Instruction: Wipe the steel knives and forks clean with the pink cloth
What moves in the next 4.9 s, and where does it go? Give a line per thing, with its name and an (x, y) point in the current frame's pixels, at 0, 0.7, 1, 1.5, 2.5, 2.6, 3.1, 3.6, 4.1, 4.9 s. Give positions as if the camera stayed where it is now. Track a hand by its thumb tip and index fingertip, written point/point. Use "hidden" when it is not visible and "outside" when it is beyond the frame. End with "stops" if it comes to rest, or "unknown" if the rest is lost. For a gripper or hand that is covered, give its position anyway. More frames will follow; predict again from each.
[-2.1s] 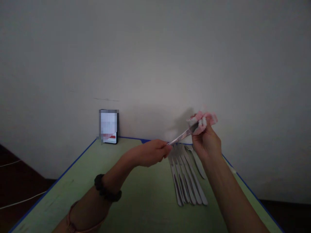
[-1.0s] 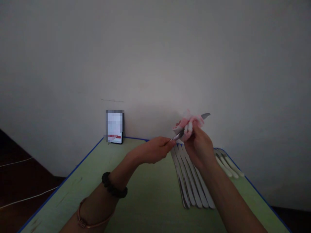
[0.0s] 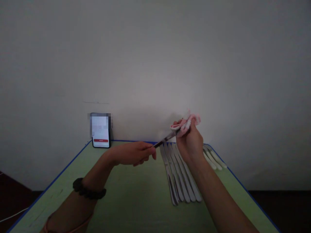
pink and white cloth: (187, 124) (177, 123) (171, 126) (147, 144) (155, 158) (155, 159) (148, 157) (162, 155) (163, 160) (165, 166)
steel table knife: (165, 139) (172, 136) (174, 130) (153, 144) (132, 139) (134, 140) (139, 143) (128, 135) (130, 137) (131, 139)
left hand: (159, 149)/(154, 161) (161, 157)/(155, 168) (155, 153)/(149, 161) (145, 115)/(149, 118) (95, 109)/(98, 126) (99, 109)/(100, 126) (110, 111)/(109, 128) (89, 111)/(90, 127) (94, 112)/(92, 128) (98, 112)/(94, 128)
right hand: (193, 113)/(185, 119) (182, 116)/(170, 122) (177, 118)/(168, 127) (147, 137)/(149, 150) (152, 156)/(158, 161) (151, 156)/(156, 161) (146, 154)/(150, 160) (160, 152)/(161, 159) (159, 161)/(163, 166) (162, 162)/(166, 171)

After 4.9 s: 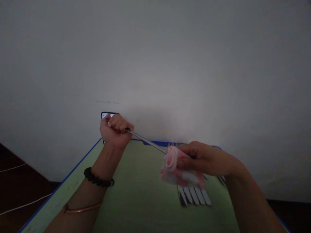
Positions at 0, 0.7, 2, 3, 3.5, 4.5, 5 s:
pink and white cloth: (177, 166) (164, 154) (180, 128) (174, 131) (179, 130) (183, 127) (174, 128)
steel table knife: (142, 138) (155, 141) (177, 138) (169, 144) (167, 146) (164, 143) (169, 143)
left hand: (110, 111)/(107, 126) (133, 115)/(132, 127) (176, 153)/(173, 166) (176, 143)/(168, 153) (171, 147)/(166, 155) (170, 145)/(160, 156) (171, 147)/(169, 160)
right hand: (175, 163)/(178, 172) (161, 149)/(165, 157) (182, 120)/(173, 121) (182, 126)/(173, 135) (186, 122)/(178, 132) (190, 120)/(180, 129) (183, 122)/(172, 126)

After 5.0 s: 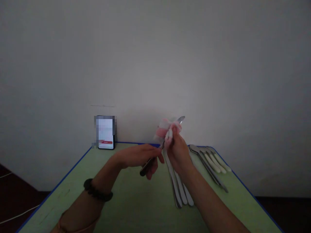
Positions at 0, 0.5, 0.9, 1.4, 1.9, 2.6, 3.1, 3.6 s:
pink and white cloth: (167, 131) (162, 135) (183, 130) (168, 134) (193, 129) (181, 131) stops
steel table knife: (162, 146) (162, 146) (160, 156) (163, 148) (171, 153) (163, 152) (162, 151) (166, 155)
left hand: (164, 150)/(162, 163) (166, 156)/(156, 166) (165, 161)/(151, 175) (167, 151)/(159, 163) (174, 161)/(163, 172) (168, 155)/(156, 168) (166, 155)/(155, 166) (170, 157)/(159, 173)
right hand: (175, 125)/(165, 129) (169, 129)/(159, 136) (188, 121)/(185, 130) (173, 127)/(168, 140) (197, 120)/(193, 124) (187, 123)/(181, 131) unknown

